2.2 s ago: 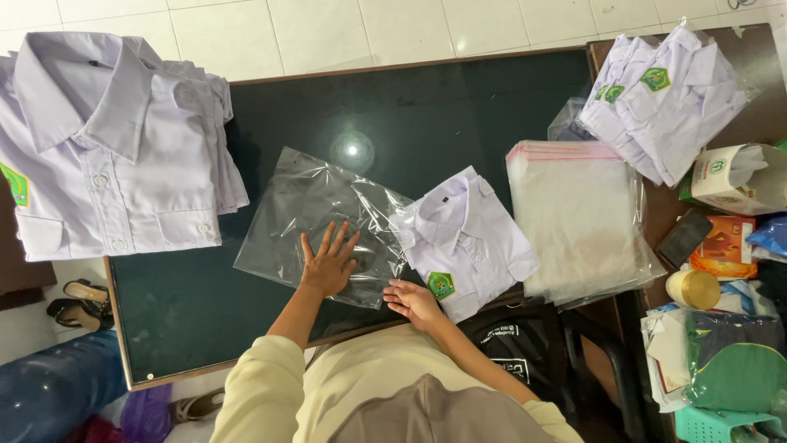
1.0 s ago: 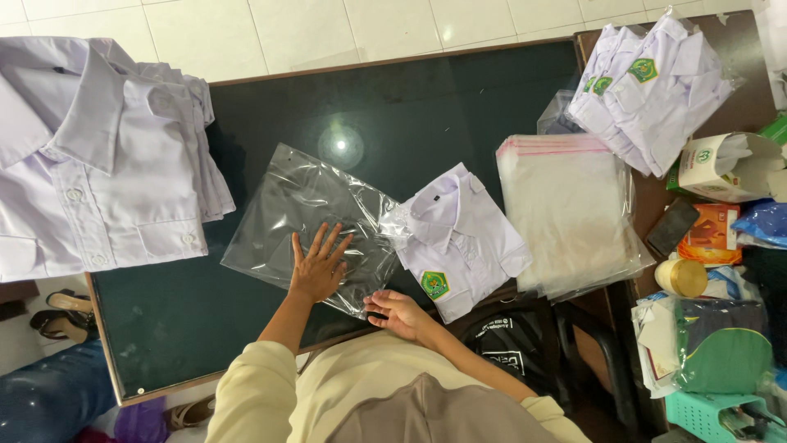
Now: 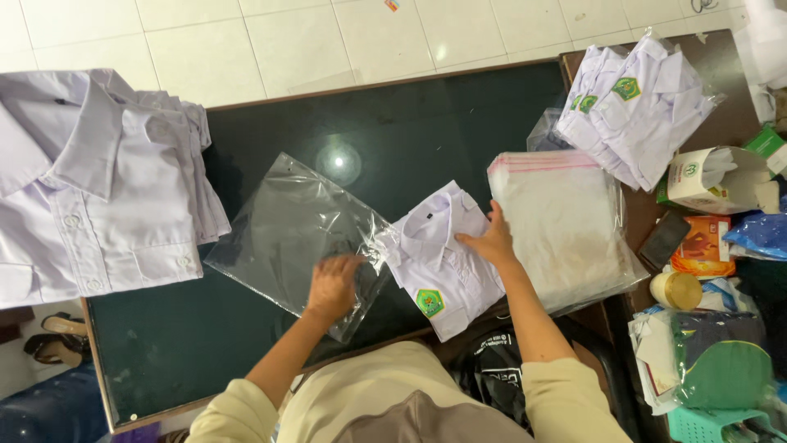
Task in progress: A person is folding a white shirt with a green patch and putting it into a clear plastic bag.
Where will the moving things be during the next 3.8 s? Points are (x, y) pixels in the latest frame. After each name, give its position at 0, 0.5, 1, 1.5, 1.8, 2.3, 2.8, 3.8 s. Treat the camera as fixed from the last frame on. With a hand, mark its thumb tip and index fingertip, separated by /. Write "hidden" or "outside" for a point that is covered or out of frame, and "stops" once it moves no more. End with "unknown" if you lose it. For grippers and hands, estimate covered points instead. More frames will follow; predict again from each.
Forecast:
folded white shirt with green patch: (443, 258) (447, 278) (447, 281) (450, 286) (448, 277) (441, 275) (443, 284) (472, 292)
left hand: (356, 284)/(366, 266) (414, 292)/(385, 297) (434, 285)/(416, 291) (444, 264)/(407, 284) (441, 266)/(416, 271) (426, 269)/(422, 271) (460, 293)/(432, 280) (355, 299)/(355, 295)
right hand: (458, 243)/(493, 210) (460, 270)/(472, 261) (456, 290)/(483, 269) (464, 273)/(480, 276) (454, 268)/(475, 270) (442, 281)/(463, 262) (426, 303)/(454, 282) (471, 309)/(472, 293)

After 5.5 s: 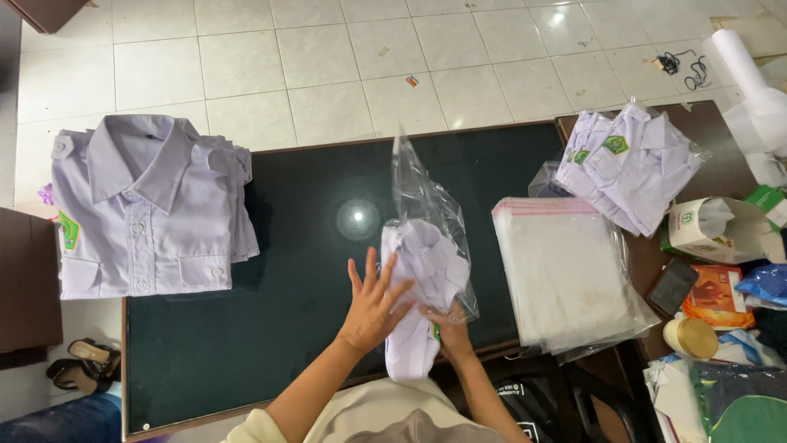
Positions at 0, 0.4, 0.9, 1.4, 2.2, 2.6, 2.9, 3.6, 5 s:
folded white shirt with green patch: (419, 295) (449, 281) (454, 287) (429, 264) (412, 285) (402, 285) (401, 282) (397, 275) (390, 257)
clear plastic bag: (429, 228) (456, 236) (463, 236) (423, 255) (405, 274) (397, 275) (401, 275) (398, 272) (390, 254)
left hand: (417, 310)/(417, 286) (417, 298)/(423, 290) (471, 317)/(423, 241) (385, 313)/(400, 314) (402, 325)/(398, 322) (394, 330)/(374, 341) (351, 324)/(370, 317) (392, 333)/(391, 324) (393, 323)/(400, 326)
right hand: (422, 317)/(431, 296) (460, 295)/(449, 287) (469, 307)/(459, 293) (438, 283)/(446, 266) (426, 296)/(421, 267) (366, 301)/(362, 273) (390, 317)/(395, 286) (416, 349)/(402, 310) (409, 309)/(387, 287)

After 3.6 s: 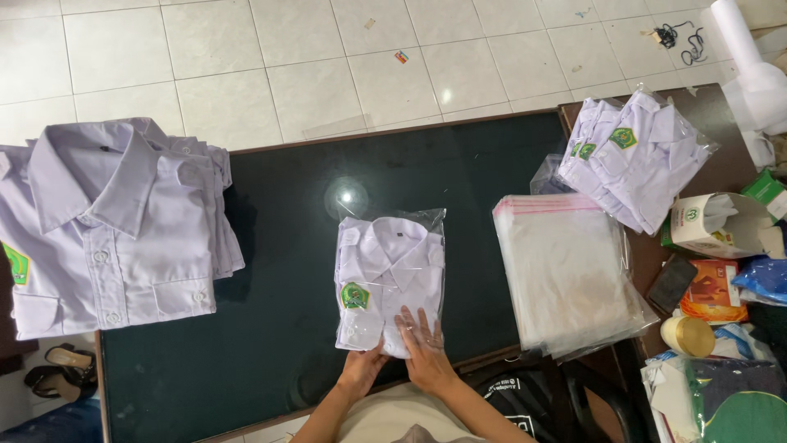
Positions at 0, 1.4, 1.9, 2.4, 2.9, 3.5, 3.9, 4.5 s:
folded white shirt with green patch: (390, 285) (382, 266) (376, 266) (373, 268) (375, 261) (364, 248) (346, 267) (355, 285)
clear plastic bag: (391, 282) (382, 263) (376, 264) (373, 265) (375, 260) (365, 246) (346, 267) (355, 283)
left hand: (386, 348)/(384, 336) (387, 336)/(394, 337) (387, 335)/(391, 333) (379, 335)/(387, 331) (378, 337)/(386, 337) (345, 298)/(342, 315) (417, 290)/(417, 289) (378, 359)/(388, 318)
right hand: (412, 365)/(397, 325) (404, 320)/(381, 301) (395, 333)/(371, 300) (373, 332)/(345, 314) (371, 335)/(351, 318) (360, 312)/(359, 290) (381, 312)/(378, 304) (423, 333)/(424, 331)

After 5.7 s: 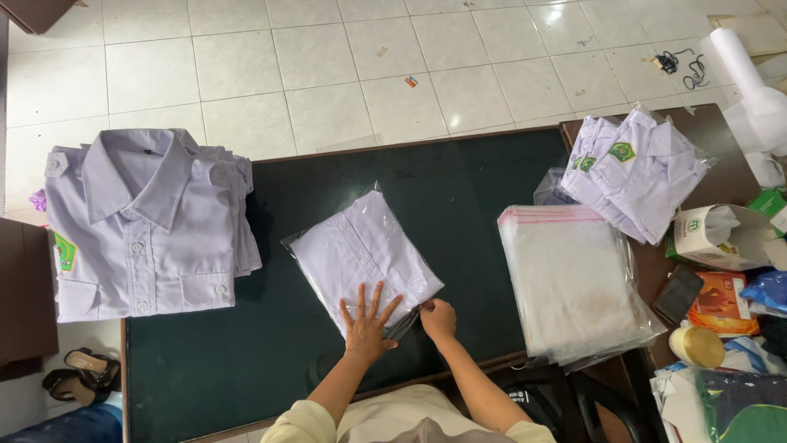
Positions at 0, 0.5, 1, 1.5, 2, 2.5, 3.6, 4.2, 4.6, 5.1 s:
left hand: (396, 354)/(402, 302) (401, 340)/(407, 302) (394, 327)/(407, 298) (399, 318)/(420, 293) (400, 319)/(418, 293) (408, 326)/(419, 292) (415, 336)/(422, 294) (414, 339)/(421, 293) unknown
right hand: (422, 315)/(423, 316) (427, 314)/(434, 313) (436, 319)/(435, 320) (435, 307)/(437, 309) (437, 318)/(438, 317) (442, 316)/(440, 313) (435, 310)/(445, 306) (449, 313)/(445, 310) (438, 322)/(441, 323) (433, 321)/(436, 324)

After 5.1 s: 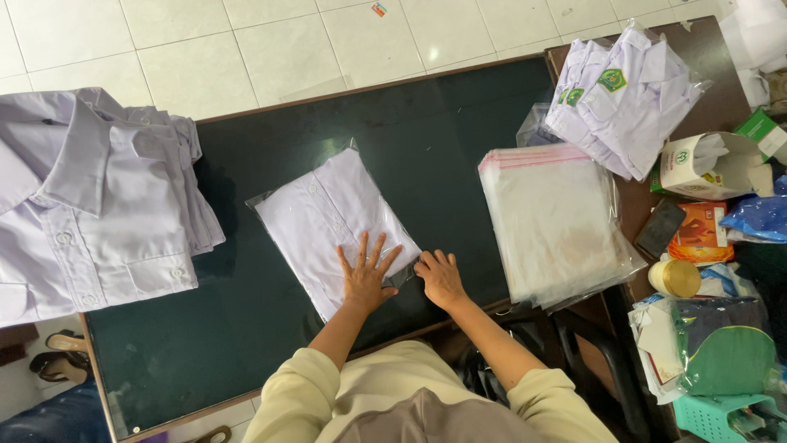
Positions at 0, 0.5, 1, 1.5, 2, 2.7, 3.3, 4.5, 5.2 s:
right hand: (416, 278)/(420, 281) (405, 288)/(407, 291) (404, 290)/(407, 292) (414, 287)/(414, 290) (416, 289)/(416, 291) (418, 284)/(418, 287) (430, 285)/(428, 287) (442, 282)/(430, 285) (426, 281)/(428, 282)

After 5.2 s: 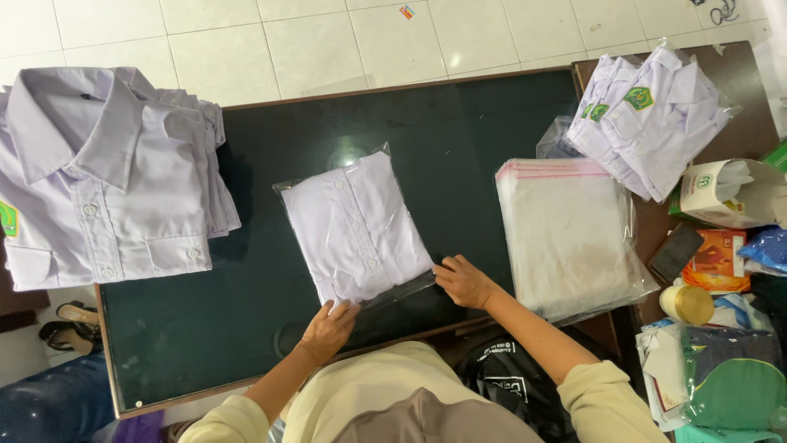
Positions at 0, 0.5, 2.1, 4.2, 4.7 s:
folded white shirt with green patch: (355, 231) (356, 232) (358, 225) (650, 164) (650, 164)
clear plastic bag: (355, 231) (356, 232) (358, 225) (650, 164) (650, 164)
folded white shirt with green patch: (98, 182) (98, 182) (98, 182) (149, 181) (120, 185)
left hand: (357, 326)/(354, 324) (347, 321)/(339, 324) (318, 294)/(302, 295) (197, 273)/(172, 230) (156, 278)/(166, 234)
right hand: (439, 289)/(441, 290) (429, 297)/(426, 289) (367, 304)/(370, 265) (560, 224)/(561, 206) (332, 233)/(320, 248)

